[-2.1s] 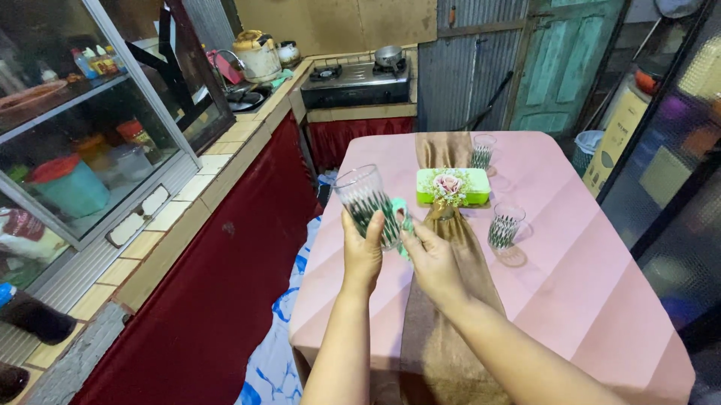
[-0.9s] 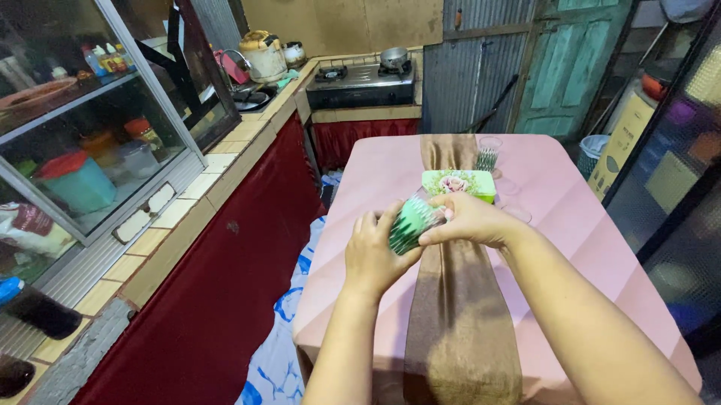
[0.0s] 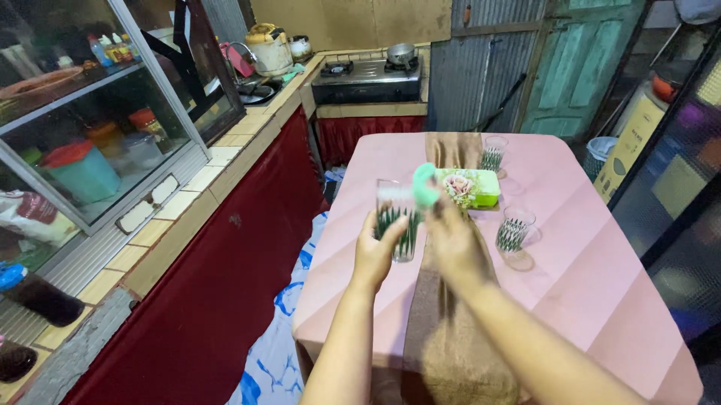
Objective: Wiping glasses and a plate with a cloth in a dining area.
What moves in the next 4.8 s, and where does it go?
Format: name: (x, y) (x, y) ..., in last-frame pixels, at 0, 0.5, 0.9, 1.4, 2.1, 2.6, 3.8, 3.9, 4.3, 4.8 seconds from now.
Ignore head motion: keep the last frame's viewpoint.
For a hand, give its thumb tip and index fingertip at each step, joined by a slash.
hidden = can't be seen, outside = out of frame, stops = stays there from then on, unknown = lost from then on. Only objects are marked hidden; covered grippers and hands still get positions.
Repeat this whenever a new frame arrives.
clear glass with green pattern: (397, 218) (396, 223) (397, 217) (411, 222) (415, 223) (383, 206) (264, 218) (261, 214) (276, 186) (318, 166)
small mint green cloth: (425, 187) (411, 179) (404, 208) (418, 199) (428, 184) (401, 184) (284, 196) (279, 198) (309, 197) (334, 178)
left hand: (402, 221)/(392, 205) (395, 223)/(399, 210) (423, 244)/(385, 217) (441, 252)/(394, 209) (434, 245)/(376, 208) (391, 216)/(378, 197) (254, 232)/(273, 203) (264, 233)/(270, 202) (278, 201)/(278, 176) (318, 188)/(310, 158)
right hand: (428, 215)/(431, 185) (411, 209)/(408, 172) (400, 178)/(393, 181) (410, 162)/(409, 176) (408, 164)/(408, 165) (410, 194)/(398, 189) (277, 216)/(284, 178) (273, 220)/(281, 180) (305, 208)/(304, 183) (317, 193)/(330, 164)

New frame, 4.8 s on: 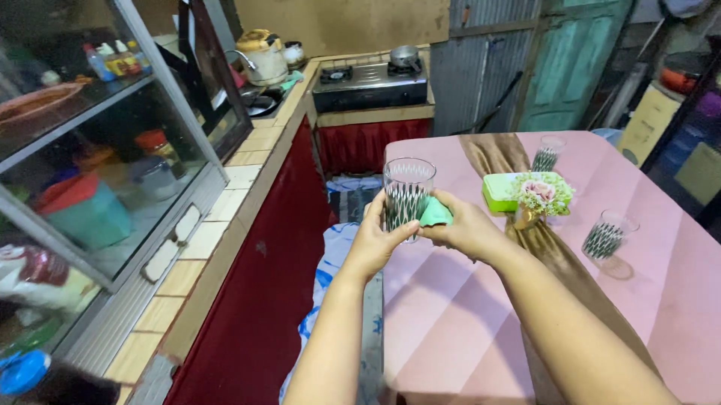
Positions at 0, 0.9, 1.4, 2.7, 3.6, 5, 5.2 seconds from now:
clear glass with green pattern: (407, 198) (413, 168) (430, 161) (450, 190) (459, 185) stops
small mint green cloth: (435, 213) (418, 186) (434, 180) (447, 206) (453, 210) (458, 190) (459, 180)
left hand: (415, 226)/(391, 187) (401, 194)/(392, 160) (418, 183)/(410, 152) (440, 200)/(440, 179) (447, 193)/(445, 178) (429, 176)/(429, 148) (429, 161)/(426, 133)
right hand: (420, 234)/(422, 195) (398, 197)/(421, 166) (416, 183)/(436, 171) (440, 208)/(457, 192) (447, 214)/(464, 195) (454, 200)/(468, 171) (456, 190)/(469, 158)

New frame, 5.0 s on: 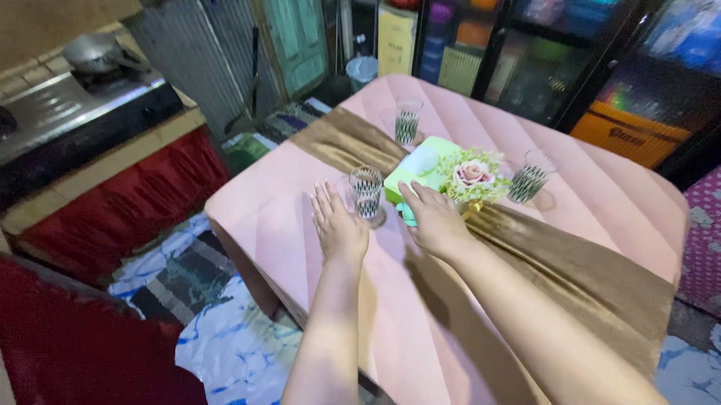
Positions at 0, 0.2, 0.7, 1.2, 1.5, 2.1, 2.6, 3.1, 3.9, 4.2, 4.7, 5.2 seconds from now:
small mint green cloth: (407, 213) (421, 206) (488, 193) (699, 185) outside outside outside outside outside outside hidden hidden
left hand: (352, 216)/(323, 180) (350, 201)/(321, 165) (388, 175)/(355, 119) (576, 169)/(585, 81) (669, 193)/outside outside outside outside unknown
right hand: (411, 227)/(401, 183) (425, 221)/(414, 171) (489, 215)/(489, 142) (671, 209)/outside outside outside outside outside unknown

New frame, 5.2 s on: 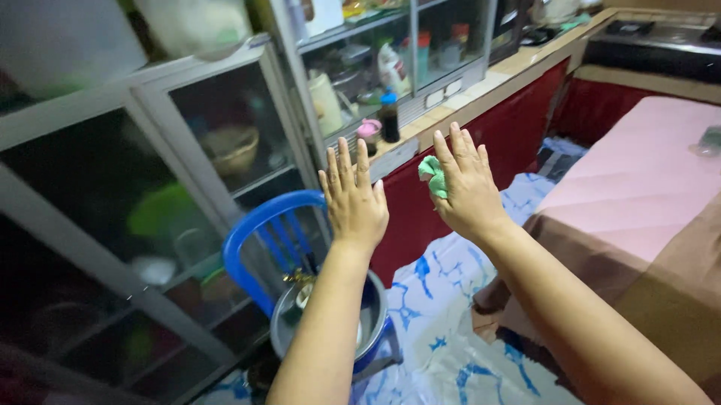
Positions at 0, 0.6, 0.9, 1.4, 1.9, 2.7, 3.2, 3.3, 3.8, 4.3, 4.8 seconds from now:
small mint green cloth: (433, 177) (338, 226) (317, 222) (283, 243) (292, 294) (292, 306) (296, 314) (297, 312) (313, 273) (297, 253) (362, 241)
clear glass with green pattern: hidden hidden hidden hidden hidden hidden hidden (280, 310) (292, 277) (297, 225) (366, 216)
left hand: (381, 183)/(360, 140) (295, 241)/(268, 206) (276, 233)/(250, 203) (265, 248)/(249, 221) (272, 292)/(261, 273) (280, 305)/(266, 297) (286, 312)/(271, 303) (285, 312)/(267, 303) (278, 279)/(280, 289) (281, 229)/(290, 219) (347, 223)/(358, 206)
right hand: (433, 188)/(438, 134) (340, 235)/(337, 190) (319, 232)/(311, 190) (281, 250)/(282, 221) (290, 302)/(294, 290) (293, 313)/(295, 300) (291, 318)/(294, 309) (293, 316)/(295, 305) (307, 279)/(318, 262) (294, 277)/(294, 251) (356, 267)/(358, 238)

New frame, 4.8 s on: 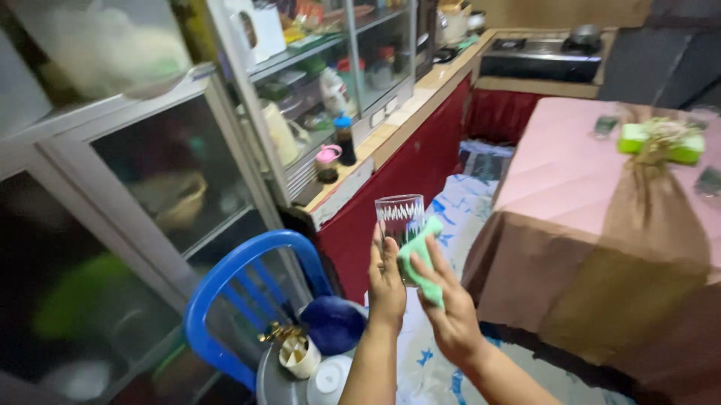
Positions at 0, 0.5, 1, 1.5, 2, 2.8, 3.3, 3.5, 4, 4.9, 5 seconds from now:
small mint green cloth: (420, 259) (603, 213) outside outside outside (689, 164) outside outside outside outside outside
clear glass with green pattern: (401, 231) (566, 223) (628, 197) (683, 201) (672, 181) (642, 163) (694, 124) outside outside (704, 138) (701, 138)
left hand: (387, 242)/(383, 222) (562, 220)/(564, 207) (628, 185)/(639, 206) (667, 191)/(697, 209) (652, 170)/(683, 174) (619, 151)/(656, 156) (683, 114)/(708, 123) outside outside (700, 123)/(708, 128) (693, 120)/(700, 129)
right hand: (422, 292)/(414, 256) (600, 228)/(599, 193) outside outside outside (688, 189)/(694, 153) (718, 141)/outside outside outside outside outside

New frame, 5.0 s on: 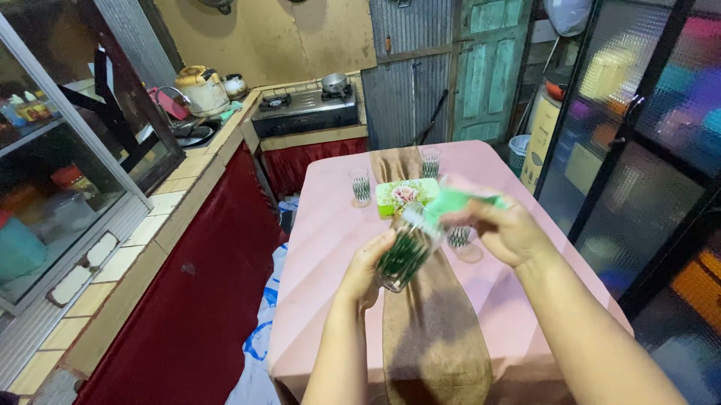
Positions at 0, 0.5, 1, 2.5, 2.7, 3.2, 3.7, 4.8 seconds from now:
small mint green cloth: (453, 204) (432, 234) (436, 188) (448, 173) (447, 175) (427, 199) (413, 232) (424, 200)
clear glass with green pattern: (407, 252) (416, 234) (422, 229) (430, 228) (428, 225) (404, 222) (386, 207) (405, 226)
left hand: (389, 234)/(403, 235) (395, 227)/(408, 219) (410, 220)/(402, 203) (411, 216)/(421, 200) (409, 217)/(416, 201) (406, 214)/(397, 198) (374, 206)/(367, 194) (381, 219)/(409, 209)
right hand: (466, 214)/(450, 202) (454, 240)/(437, 219) (435, 204)/(446, 165) (450, 181)/(446, 158) (448, 190)/(452, 157) (428, 212)/(439, 168) (416, 238)/(426, 190) (425, 215)/(430, 173)

